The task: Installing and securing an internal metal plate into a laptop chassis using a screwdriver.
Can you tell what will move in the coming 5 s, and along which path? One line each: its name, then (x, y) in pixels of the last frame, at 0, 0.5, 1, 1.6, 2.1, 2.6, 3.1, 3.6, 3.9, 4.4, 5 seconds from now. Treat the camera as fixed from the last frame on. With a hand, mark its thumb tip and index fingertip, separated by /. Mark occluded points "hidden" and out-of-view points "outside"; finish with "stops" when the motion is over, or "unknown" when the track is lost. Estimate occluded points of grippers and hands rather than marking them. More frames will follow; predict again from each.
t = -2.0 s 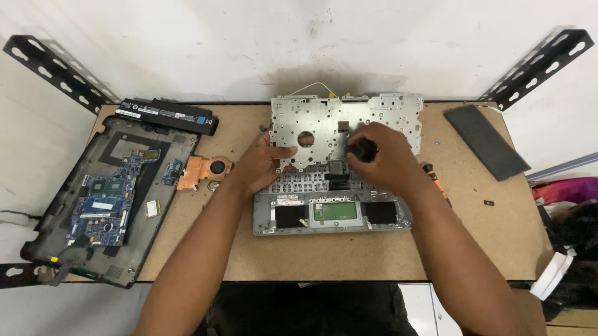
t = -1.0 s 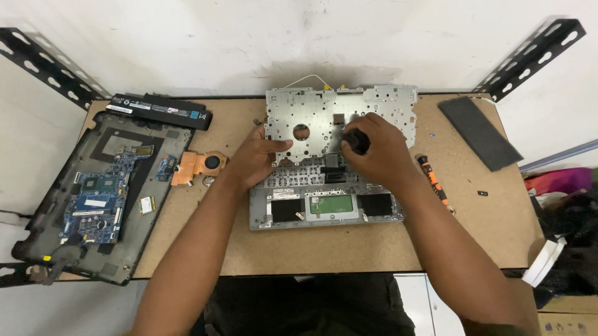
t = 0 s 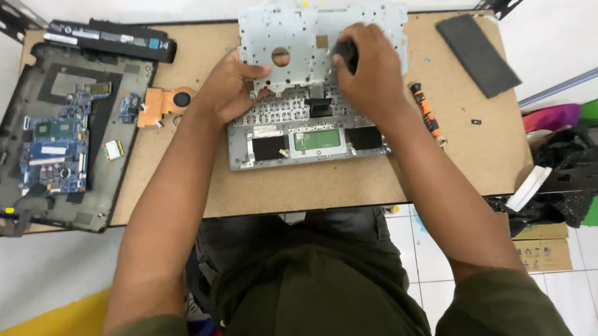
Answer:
perforated silver metal plate: (323, 47) (322, 46) (324, 46) (323, 45) (315, 53) stops
crumpled black cloth: (347, 54) (344, 55) (370, 45) (343, 58) (347, 58) (347, 59) (348, 56) (354, 49) stops
left hand: (271, 68)/(263, 49) (271, 67)/(268, 49) (274, 65)/(273, 42) (279, 67)/(278, 44) (258, 59)/(253, 48) (235, 59)/(226, 44) (247, 60)/(262, 47) (292, 26)/(296, 5) (291, 13)/outside outside outside
right hand: (338, 58)/(342, 44) (331, 57)/(334, 43) (354, 50)/(367, 31) (335, 59)/(340, 43) (334, 64)/(342, 46) (340, 65)/(342, 35) (346, 59)/(353, 30) (275, 40)/outside outside outside outside

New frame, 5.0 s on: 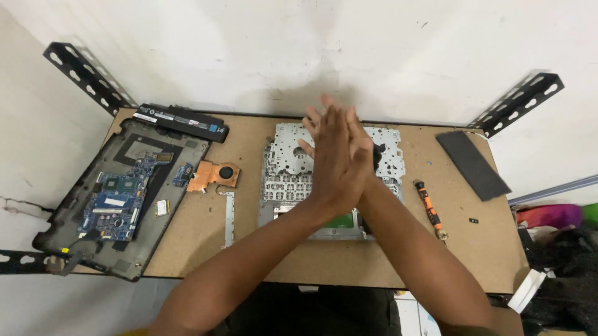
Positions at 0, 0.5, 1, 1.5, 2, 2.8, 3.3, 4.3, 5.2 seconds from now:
crumpled black cloth: (377, 155) (366, 152) (341, 152) (332, 157) (338, 156) (349, 148) (350, 156) (326, 161) (323, 163)
left hand: (352, 129)/(333, 95) (296, 125)/(297, 116) (298, 147)/(300, 140) (301, 154)/(307, 152) (300, 155)/(306, 154) (300, 154)/(306, 148) (300, 154)/(306, 147) (301, 154)/(306, 148) (302, 155)/(310, 155)
right hand: (353, 114)/(324, 104) (354, 148)/(350, 123) (339, 156)/(335, 147) (330, 156)/(327, 155) (335, 158)/(333, 157) (348, 148)/(347, 151) (346, 156)/(349, 159) (325, 159)/(322, 158) (320, 165)/(318, 163)

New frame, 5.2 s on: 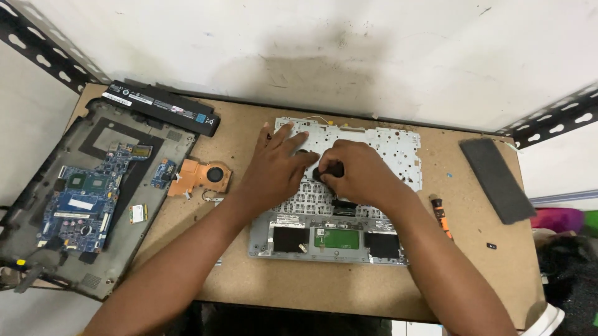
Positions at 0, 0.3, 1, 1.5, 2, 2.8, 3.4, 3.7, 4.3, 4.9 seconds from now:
crumpled black cloth: (329, 171) (365, 155) (371, 148) (360, 158) (376, 151) (356, 158) (355, 155) stops
right hand: (326, 176)/(324, 173) (362, 161)/(361, 157) (372, 150)/(366, 149) (355, 164)/(355, 164) (381, 153)/(369, 149) (351, 163)/(352, 158) stops

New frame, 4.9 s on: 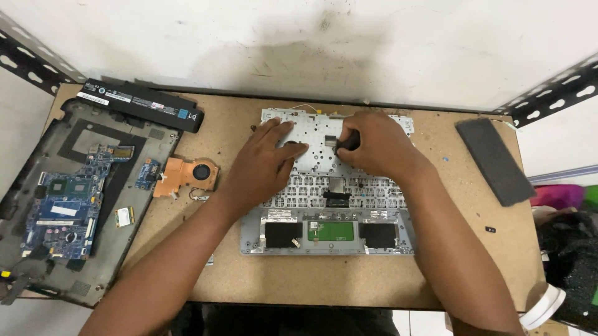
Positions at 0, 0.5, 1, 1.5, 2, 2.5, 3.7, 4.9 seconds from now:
crumpled black cloth: (349, 142) (345, 148) (350, 140) (347, 146) (355, 141) (359, 144) (324, 158) (329, 161)
right hand: (337, 153)/(346, 147) (335, 155)/(344, 151) (338, 149)/(349, 148) (337, 154)/(346, 151) (350, 150)/(345, 145) (357, 146)/(350, 146) (318, 165)/(317, 168) unknown

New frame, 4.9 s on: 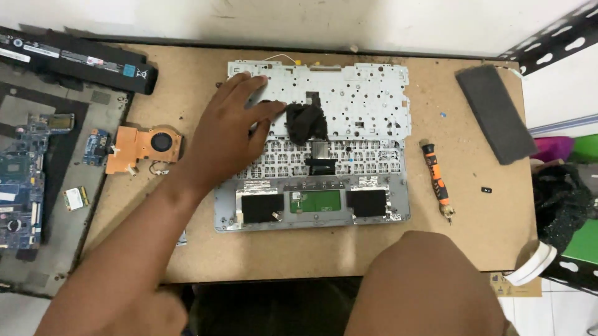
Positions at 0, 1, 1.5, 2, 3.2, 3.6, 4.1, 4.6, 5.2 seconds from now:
crumpled black cloth: (306, 122) (306, 122) (306, 122) (298, 123) (328, 100) (324, 107) (348, 97) (366, 97) (356, 105)

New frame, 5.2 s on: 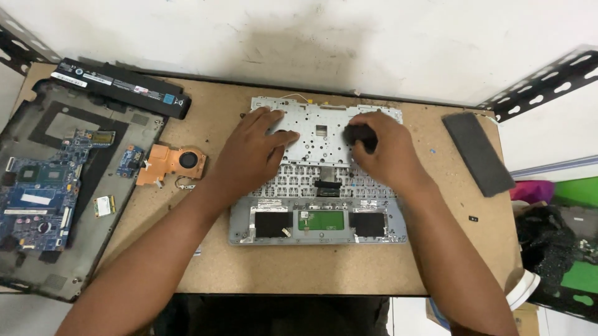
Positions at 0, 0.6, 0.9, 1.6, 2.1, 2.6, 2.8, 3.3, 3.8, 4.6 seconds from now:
crumpled black cloth: (360, 136) (362, 151) (383, 145) (360, 149) (371, 134) (361, 125) (370, 122) (352, 135) (356, 131) (380, 126)
right hand: (361, 142)/(352, 127) (361, 155)/(354, 148) (380, 150)/(376, 145) (357, 151)/(351, 141) (370, 135)/(360, 124) (362, 129)/(355, 126) (376, 125)/(365, 115) (350, 132)/(342, 124) (359, 132)/(350, 120) (381, 128)/(371, 121)

